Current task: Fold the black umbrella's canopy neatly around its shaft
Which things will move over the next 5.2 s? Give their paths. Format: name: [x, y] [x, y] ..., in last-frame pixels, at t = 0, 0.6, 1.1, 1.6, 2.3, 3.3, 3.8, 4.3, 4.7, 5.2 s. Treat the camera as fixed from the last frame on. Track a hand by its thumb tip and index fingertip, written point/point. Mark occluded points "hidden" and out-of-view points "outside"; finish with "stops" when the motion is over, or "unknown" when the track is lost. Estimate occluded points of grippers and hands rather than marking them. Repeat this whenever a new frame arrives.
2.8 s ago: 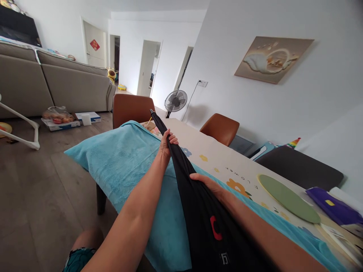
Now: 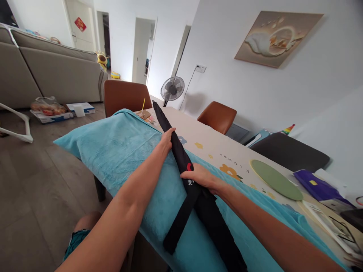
black umbrella with yellow handle: [199, 193] [205, 191] [200, 190] [212, 189] [203, 191] [203, 192] [203, 189] [205, 186] [209, 186] [206, 188]
right hand: [182, 175]/[188, 174] [191, 167]/[185, 173] [183, 171]/[194, 172] unknown

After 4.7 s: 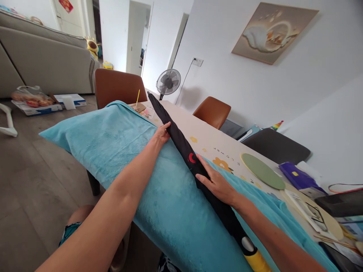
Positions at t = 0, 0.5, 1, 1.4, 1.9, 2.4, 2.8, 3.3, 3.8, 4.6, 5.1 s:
black umbrella with yellow handle: [202, 178] [199, 179] [194, 175] [205, 181] [199, 187] [203, 181] [209, 180] [202, 170] [194, 166] stops
left hand: [171, 123]/[172, 122] [171, 125]/[173, 123] [171, 125]/[171, 123] [158, 116]/[170, 119] [162, 118]/[164, 122] [163, 118]/[176, 124] [173, 126]/[173, 128] [207, 156]/[204, 154] [181, 191]/[180, 165] [186, 193]/[182, 185] [180, 191]/[179, 176]
right hand: [197, 174]/[196, 154] [194, 168]/[192, 155] [184, 172]/[191, 156] [202, 171]/[192, 172] [189, 179]/[191, 182] [196, 168]/[190, 175] [206, 160]/[201, 165] [212, 160]/[208, 158] [219, 158]/[207, 158] [206, 160]/[205, 164] [204, 163]/[205, 166]

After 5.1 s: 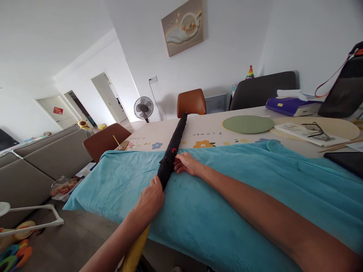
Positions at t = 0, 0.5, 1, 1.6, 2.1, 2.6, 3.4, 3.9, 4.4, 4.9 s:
black umbrella with yellow handle: [167, 165] [165, 164] [159, 165] [149, 163] [145, 163] [141, 159] [133, 127] [136, 119] [140, 148] [145, 155]
left hand: [160, 190]/[158, 179] [160, 190]/[158, 179] [147, 207]/[142, 182] [125, 206]/[117, 197] [109, 207]/[104, 201] unknown

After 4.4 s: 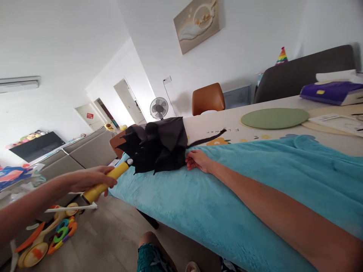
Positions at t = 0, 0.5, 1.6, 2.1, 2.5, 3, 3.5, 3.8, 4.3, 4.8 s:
black umbrella with yellow handle: [153, 145] [157, 152] [156, 158] [159, 161] [165, 166] [166, 167] [167, 168] [172, 163] [177, 168] [176, 168]
left hand: [118, 182]/[116, 177] [136, 192]/[135, 192] [134, 199]/[136, 206] [140, 201]/[140, 208] [149, 216]/[144, 215] [154, 228]/[158, 214] [148, 211]/[161, 214] [157, 211]/[166, 216] [168, 219]/[170, 214] [166, 218]/[171, 224]
right hand: [186, 156]/[186, 157] [186, 156]/[186, 156] [186, 155]/[186, 155] [186, 155]/[187, 156] [192, 150]/[193, 154] [173, 163]/[174, 156] [184, 149]/[186, 151] [203, 139]/[208, 139] [177, 143]/[174, 137] [176, 165]/[167, 163]

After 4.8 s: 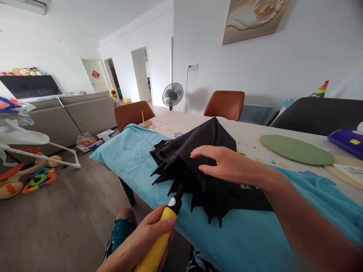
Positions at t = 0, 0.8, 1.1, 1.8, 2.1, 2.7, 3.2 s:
black umbrella with yellow handle: [197, 166] [193, 165] [194, 165] [193, 161] [191, 160] [186, 160] [183, 161]
left hand: [176, 215]/[177, 222] [167, 207]/[170, 197] [175, 223]/[171, 212] [159, 204]/[164, 209] [167, 216]/[163, 202] [160, 204]/[163, 214] [161, 206]/[164, 213]
right hand: [202, 164]/[190, 157] [182, 170]/[186, 172] [188, 178]/[184, 175] [177, 184]/[169, 174] [181, 178]/[172, 168] [183, 169]/[176, 155] [177, 183]/[168, 177]

